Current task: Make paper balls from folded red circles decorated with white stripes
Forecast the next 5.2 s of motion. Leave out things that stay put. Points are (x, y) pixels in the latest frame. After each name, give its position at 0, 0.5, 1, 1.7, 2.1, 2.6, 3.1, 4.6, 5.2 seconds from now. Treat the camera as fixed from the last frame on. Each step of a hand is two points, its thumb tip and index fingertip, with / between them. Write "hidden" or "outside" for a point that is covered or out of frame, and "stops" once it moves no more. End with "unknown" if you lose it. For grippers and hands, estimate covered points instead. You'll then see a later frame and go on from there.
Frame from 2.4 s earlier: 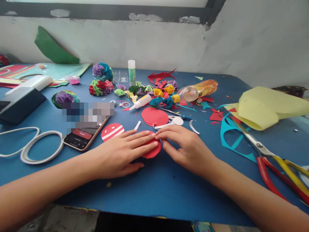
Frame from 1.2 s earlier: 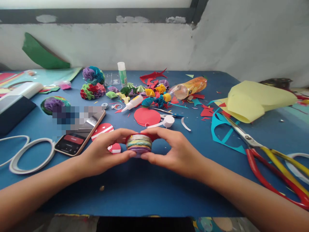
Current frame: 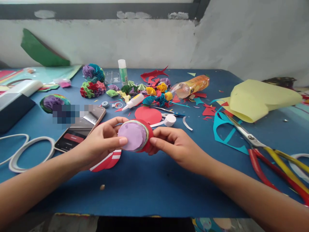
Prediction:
stack of multicolored paper circles: (135, 136) (136, 140) (133, 145) stops
red paper circle with white stripes: (99, 165) (99, 165) (99, 165) (99, 165) (87, 171) (84, 177) (85, 171) (118, 157) (122, 167)
red paper circle with white stripes: (113, 158) (113, 158) (113, 158) (109, 157) (105, 169) (102, 177) (103, 170) (86, 195) (86, 195)
left hand: (129, 139)/(130, 124) (131, 144)/(134, 126) (135, 143)/(132, 135) (117, 147)/(113, 140) (109, 158)/(109, 156) (107, 167)/(107, 167) (111, 158)/(109, 155) (122, 136)/(119, 141) (128, 152)/(120, 153)
right hand: (148, 140)/(147, 145) (144, 152)/(139, 152) (148, 148)/(151, 155) (150, 147)/(149, 151) (149, 147)/(148, 151) (149, 146)/(148, 150) (148, 149)/(146, 151) (142, 155)/(138, 150) (138, 153)/(137, 159)

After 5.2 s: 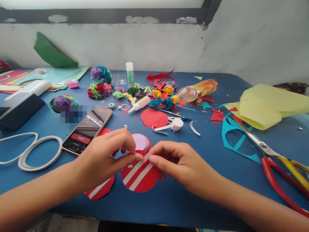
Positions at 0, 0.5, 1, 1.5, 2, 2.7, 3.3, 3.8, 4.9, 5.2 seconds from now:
red paper circle with white stripes: (141, 173) (143, 148) (144, 159) (144, 170) (145, 144) (143, 151) (145, 150) (144, 164) (144, 169) (144, 168)
left hand: (137, 155)/(129, 156) (138, 151)/(134, 145) (142, 160)/(147, 156) (143, 163)/(149, 161) (116, 110)/(117, 116) (143, 161)/(145, 144) (139, 154)/(143, 148) (141, 158)/(143, 163) (141, 162)/(143, 166) (140, 160)/(141, 164)
right hand: (148, 157)/(146, 163) (153, 145)/(151, 148) (151, 163)/(145, 164) (148, 170)/(144, 176) (158, 143)/(158, 150) (153, 144)/(147, 146) (147, 161)/(145, 160) (150, 167)/(143, 168) (148, 170)/(143, 170) (146, 170)/(144, 170)

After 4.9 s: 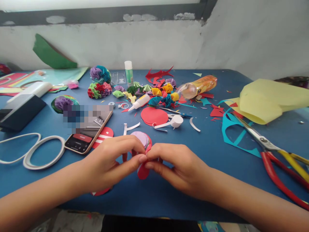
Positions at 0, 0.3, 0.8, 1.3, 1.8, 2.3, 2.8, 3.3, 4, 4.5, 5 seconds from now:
red paper circle with white stripes: (144, 165) (145, 164) (152, 133) (145, 140) (147, 165) (153, 161) (155, 155) (154, 156) (164, 141) (165, 152) (160, 154)
left hand: (142, 158)/(144, 162) (140, 156)/(141, 160) (119, 110)/(117, 115) (135, 135)/(136, 134) (118, 115)/(120, 112) (84, 121)/(86, 124) (77, 134)/(80, 117) (74, 141)/(79, 117) (151, 137)/(154, 138) (152, 136)/(158, 136) (148, 127)/(154, 128)
right hand: (148, 166)/(143, 165) (147, 165)/(144, 166) (166, 137)/(167, 143) (161, 142)/(161, 143) (149, 147)/(150, 152) (157, 146)/(157, 152) (154, 139)/(156, 146) (153, 140)/(156, 145) (175, 124)/(172, 127) (176, 139)/(168, 138) (172, 141)/(166, 141)

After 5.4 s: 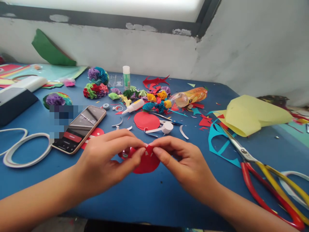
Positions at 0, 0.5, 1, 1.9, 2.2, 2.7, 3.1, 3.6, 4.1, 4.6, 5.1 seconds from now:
red paper circle with white stripes: (146, 160) (149, 160) (148, 164) (142, 162) (143, 155) (146, 155) (148, 160) (149, 164) (148, 165) (144, 165) (153, 158)
left hand: (140, 151)/(145, 151) (142, 152)/(145, 151) (141, 153)/(146, 157) (125, 127)/(132, 121) (134, 137)/(132, 140) (141, 150)/(144, 149) (143, 154)/(147, 154) (142, 153)/(146, 156) (145, 156)/(147, 150) (142, 153)/(145, 158) (147, 157)/(147, 160)
right hand: (154, 151)/(147, 150) (153, 151)/(146, 152) (154, 151)/(148, 156) (152, 149)/(146, 149) (154, 145)/(147, 143) (153, 148)/(147, 143) (154, 148)/(147, 144) (153, 147)/(147, 144) (154, 148)/(146, 149) (151, 154)/(149, 145) (156, 148)/(155, 140)

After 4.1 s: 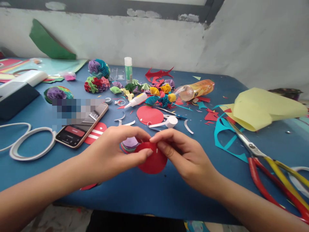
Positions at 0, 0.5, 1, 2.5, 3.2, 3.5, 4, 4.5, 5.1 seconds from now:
red paper circle with white stripes: (152, 159) (148, 159) (158, 152) (148, 143) (149, 145) (149, 145) (159, 147) (157, 145) (155, 144)
left hand: (149, 149)/(151, 144) (146, 146)/(149, 152) (152, 150)/(152, 154) (147, 151)/(151, 153) (148, 152)/(151, 156) (148, 152)/(151, 156) (147, 139)/(148, 148) (147, 138)/(145, 147) (147, 140)/(146, 146)
right hand: (158, 142)/(151, 143) (155, 147)/(153, 138) (161, 141)/(160, 133) (155, 148)/(151, 150) (158, 151)/(152, 152) (157, 150)/(152, 153) (176, 120)/(174, 127) (169, 124)/(167, 129) (160, 136)/(160, 143)

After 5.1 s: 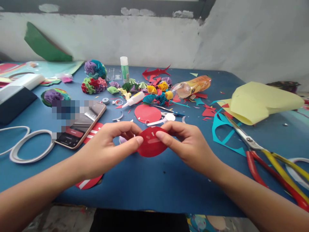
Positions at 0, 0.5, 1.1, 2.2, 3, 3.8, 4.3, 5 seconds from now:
red paper circle with white stripes: (152, 142) (151, 146) (152, 153) (154, 156) (153, 154) (152, 153) (150, 150) (150, 142)
left hand: (143, 138)/(143, 144) (142, 141)/(143, 147) (141, 140)/(144, 140) (143, 145)/(143, 149) (144, 142)/(145, 146) (143, 140)/(143, 145) (135, 128)/(140, 124) (135, 130)/(139, 130)
right hand: (156, 134)/(157, 140) (155, 137)/(153, 143) (152, 144)/(145, 142) (151, 150)/(144, 149) (153, 148)/(145, 147) (151, 147)/(145, 146) (153, 140)/(146, 139) (155, 135)/(153, 131)

